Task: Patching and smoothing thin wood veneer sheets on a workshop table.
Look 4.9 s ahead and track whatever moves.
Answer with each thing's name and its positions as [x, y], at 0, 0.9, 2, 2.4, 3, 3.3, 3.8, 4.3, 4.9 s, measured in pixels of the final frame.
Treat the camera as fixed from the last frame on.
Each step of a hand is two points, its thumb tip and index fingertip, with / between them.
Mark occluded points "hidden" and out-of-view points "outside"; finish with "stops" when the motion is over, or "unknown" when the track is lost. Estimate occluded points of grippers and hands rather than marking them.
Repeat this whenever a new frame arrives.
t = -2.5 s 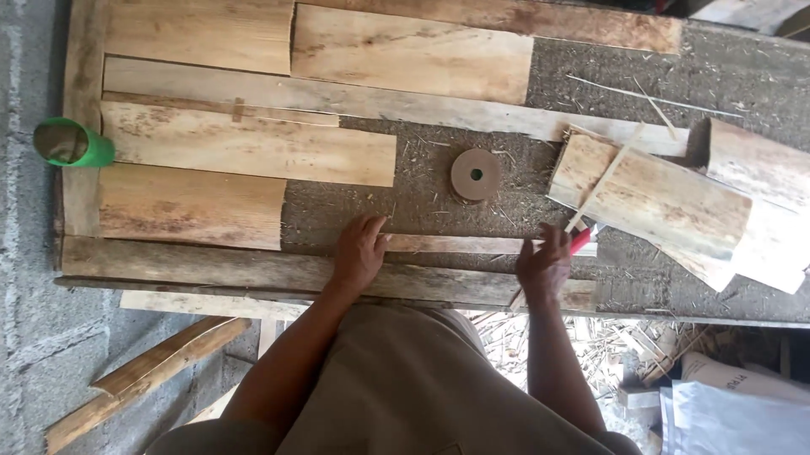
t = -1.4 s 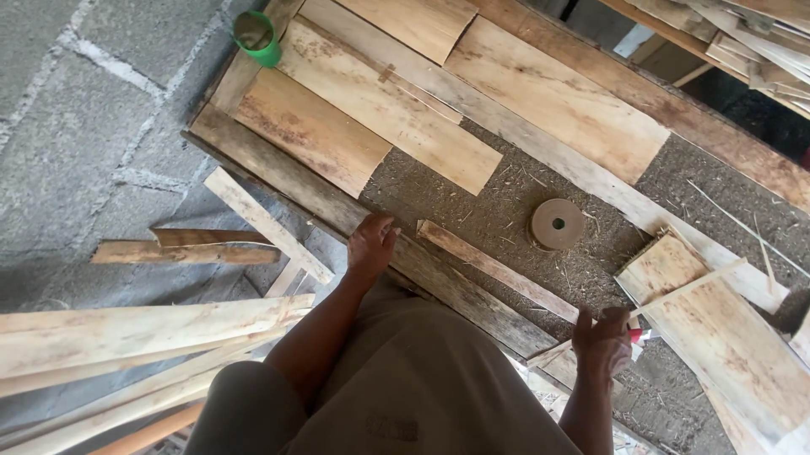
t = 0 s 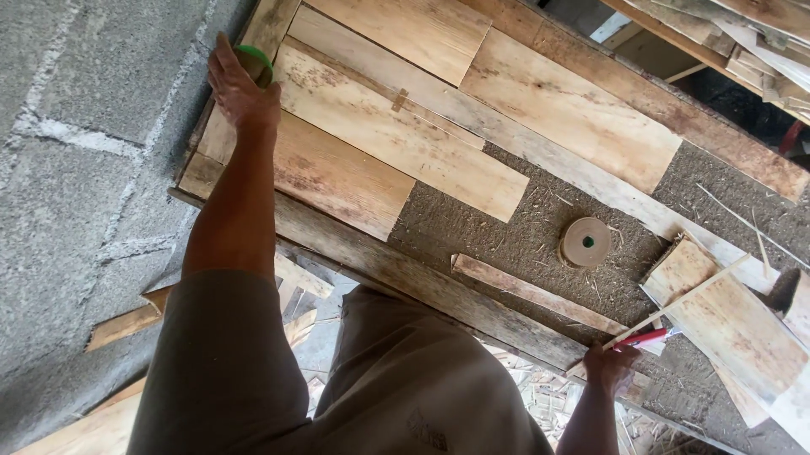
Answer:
green plastic cup: [252, 67] [408, 147] [462, 159] stops
red utility knife: [643, 337] [644, 333] [637, 351] [633, 344] [617, 351] [624, 350] [607, 318] [577, 308] [564, 309]
roll of brown paper tape: [586, 241] [586, 241] [586, 241] [586, 241] [593, 244] [605, 259] [602, 258] [629, 274] [629, 274]
long thin veneer strip: [658, 313] [657, 310] [748, 355] stops
left hand: [279, 86]/[218, 32] [417, 159]/[393, 107] [518, 230]/[523, 227] [557, 280]/[557, 273] [598, 269]/[601, 266] [578, 236]/[578, 234] [512, 276]/[516, 267] [520, 284]/[534, 270] [528, 288]/[537, 270]
right hand: [593, 342]/[627, 349] [609, 344]/[617, 347] [629, 346]/[667, 358] [627, 343]/[661, 350] [621, 353]/[620, 344] [630, 353]/[629, 339] [606, 333]/[597, 320] [584, 322]/[576, 312] [573, 320]/[566, 309]

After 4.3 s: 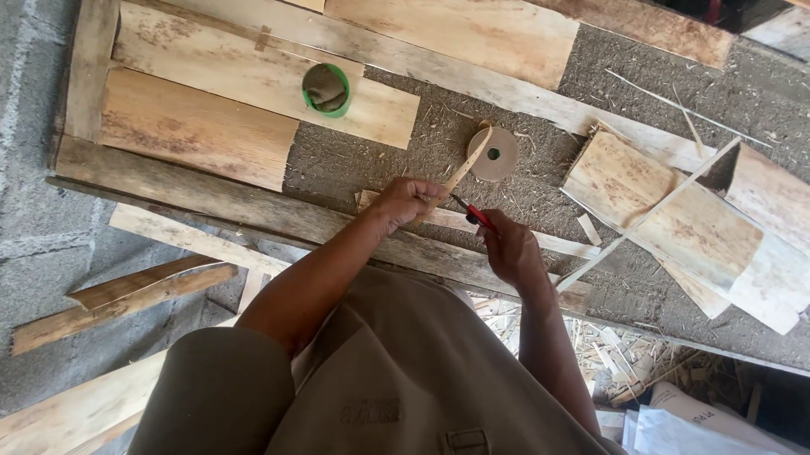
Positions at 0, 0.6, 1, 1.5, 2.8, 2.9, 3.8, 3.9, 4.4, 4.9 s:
red utility knife: [476, 215] [468, 220] [464, 217] [459, 212] [448, 215] [453, 216] [472, 221] [472, 221] [466, 210] [460, 205]
left hand: [431, 209]/[443, 192] [437, 211]/[446, 191] [436, 203]/[440, 194] [436, 200]/[442, 187] [435, 206]/[443, 186] [433, 200]/[440, 183] [426, 180]/[426, 180] [422, 176]/[427, 178] [440, 191]/[442, 185] [434, 199]/[447, 186]
right hand: [485, 226]/[477, 219] [477, 228]/[472, 220] [472, 224]/[464, 220] [466, 220]/[463, 216] [465, 229]/[457, 218] [469, 233]/[461, 222] [479, 233]/[476, 219] [479, 233]/[476, 222] [476, 224]/[470, 215] [471, 216]/[466, 214]

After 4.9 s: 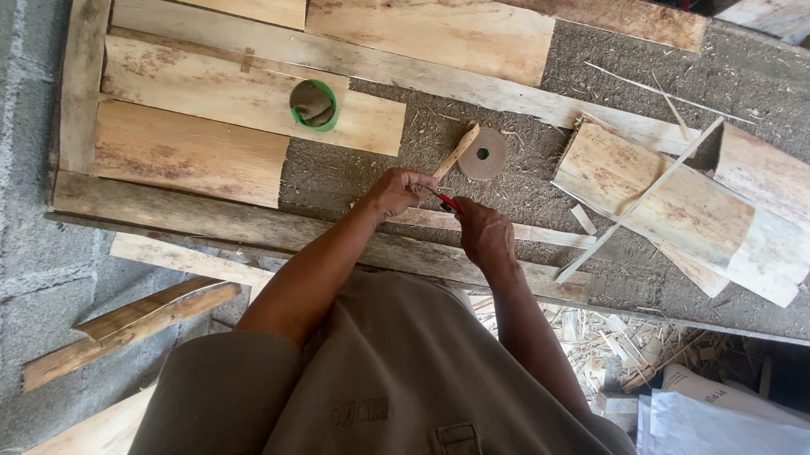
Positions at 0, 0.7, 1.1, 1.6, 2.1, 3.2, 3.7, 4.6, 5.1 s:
red utility knife: [448, 202] [441, 201] [443, 206] [466, 216] [469, 215] [451, 202] [449, 198] [449, 210] [470, 212]
left hand: [423, 199]/[434, 185] [425, 199]/[434, 186] [424, 201]/[430, 186] [412, 188]/[420, 183] [418, 187]/[416, 189] [429, 193]/[436, 182] [426, 201]/[438, 184] [426, 191]/[439, 175] [431, 180]/[429, 171]
right hand: [460, 212]/[455, 210] [458, 215]/[452, 209] [460, 221]/[452, 210] [477, 229]/[470, 225] [477, 226]/[470, 215] [462, 209]/[458, 201] [461, 205]/[454, 197] [464, 224]/[456, 216] [481, 226]/[473, 219]

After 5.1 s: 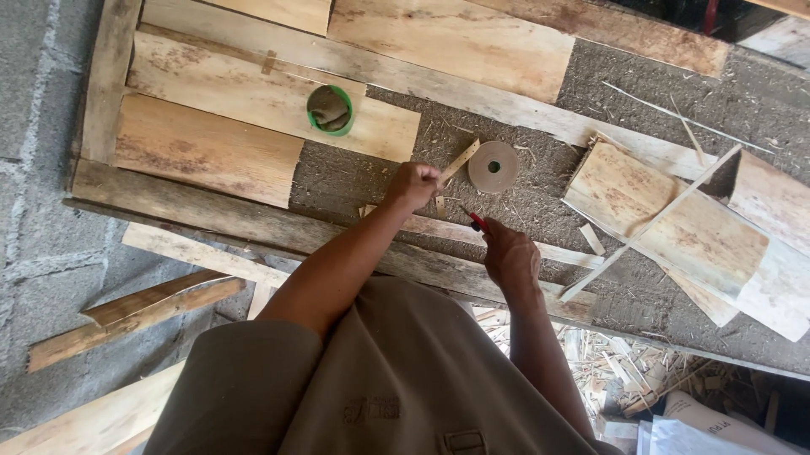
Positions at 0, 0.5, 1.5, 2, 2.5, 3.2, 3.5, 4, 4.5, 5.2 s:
red utility knife: [477, 221] [481, 218] [455, 204] [449, 201] [447, 201] [461, 216] [474, 223] [483, 221] [466, 208] [458, 211]
left hand: [441, 186]/[440, 177] [423, 162]/[421, 169] [430, 200]/[440, 186] [430, 199]/[440, 187] [429, 202]/[442, 184] [428, 207]/[440, 190] [429, 192]/[433, 189] [436, 169]/[442, 151] [433, 194]/[439, 179] [436, 206]/[443, 190]
right hand: [487, 235]/[480, 228] [488, 231]/[484, 215] [469, 213]/[459, 202] [466, 210]/[455, 197] [471, 215]/[455, 200] [476, 228]/[468, 216] [486, 237]/[480, 230] [491, 235]/[485, 222] [476, 219]/[471, 204] [469, 221]/[465, 210]

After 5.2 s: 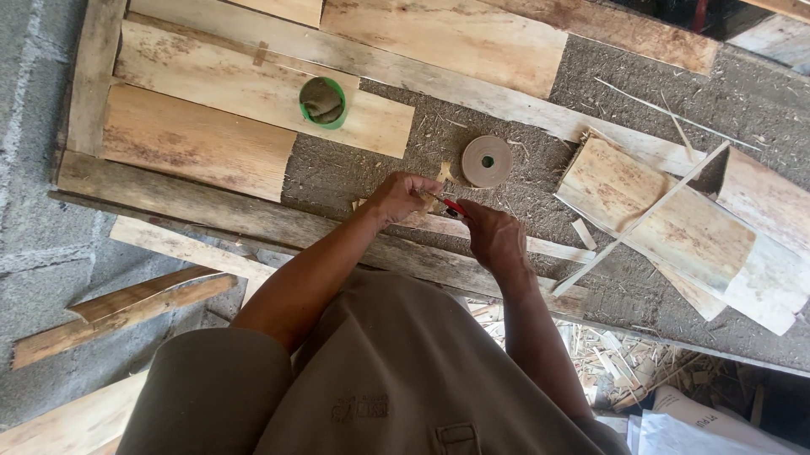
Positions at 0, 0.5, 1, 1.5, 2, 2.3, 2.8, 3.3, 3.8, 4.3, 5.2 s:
green plastic cup: [323, 101] [323, 101] [323, 101] [323, 101] [323, 101] [323, 101] [323, 101] [331, 75] [335, 75] outside [42, 11]
red utility knife: [453, 207] [449, 206] [489, 221] [501, 204] [532, 186] [532, 186] [532, 186] [532, 186] [532, 186] hidden hidden
small piece of brown tape: hidden hidden hidden [415, 193] [414, 214] [399, 207] hidden hidden hidden hidden hidden
left hand: [430, 203]/[438, 187] [433, 200]/[439, 187] [414, 201]/[423, 158] [410, 211]/[407, 187] [423, 219]/[403, 176] [387, 200]/[373, 167] [187, 94]/[158, 79] [194, 69]/[146, 47] [191, 70]/[143, 51] [191, 70]/[142, 59] [172, 66]/[124, 60]
right hand: [463, 217]/[460, 207] [460, 212]/[455, 201] [501, 231]/[491, 222] [498, 212]/[499, 204] [427, 217]/[424, 213] [417, 201]/[402, 202] [347, 103]/[362, 64] [332, 110]/[347, 45] [344, 104]/[350, 44] [197, 27]/outside [92, 46]/outside

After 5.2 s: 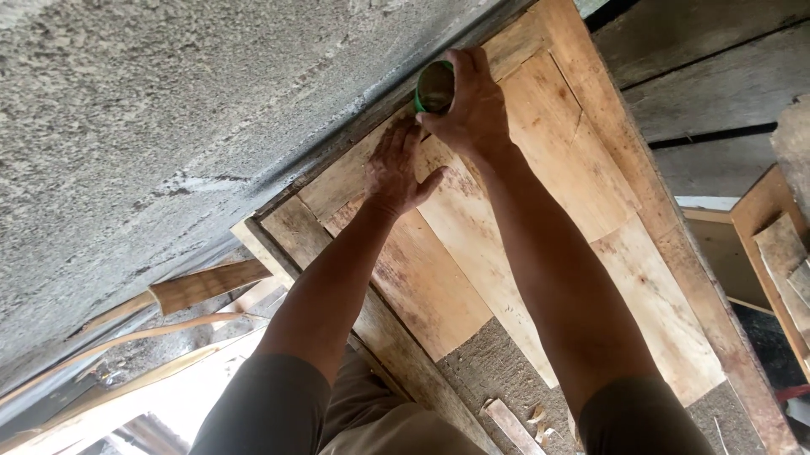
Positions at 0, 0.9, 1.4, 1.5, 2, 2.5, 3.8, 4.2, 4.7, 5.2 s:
small piece of brown tape: hidden hidden [483, 102] [483, 106] [444, 89] [436, 87] [431, 87] [429, 88] [420, 83] [427, 85]
left hand: [444, 167]/[416, 120] [426, 161]/[411, 122] [407, 137]/[399, 109] [402, 125]/[394, 99] [442, 85]/[439, 79] [420, 86]/[410, 79] [397, 74]/[395, 77] [420, 83]/[419, 91] [414, 80]/[414, 92] [412, 84]/[413, 86]
right hand: [422, 116]/[447, 52] [469, 61]/[468, 52] [498, 82]/[487, 73] [497, 90]/[499, 71] [446, 86]/[450, 88] [449, 82]/[465, 65] [446, 89]/[468, 74] [443, 86]/[462, 70] [449, 129]/[431, 78] [461, 120]/[463, 84]

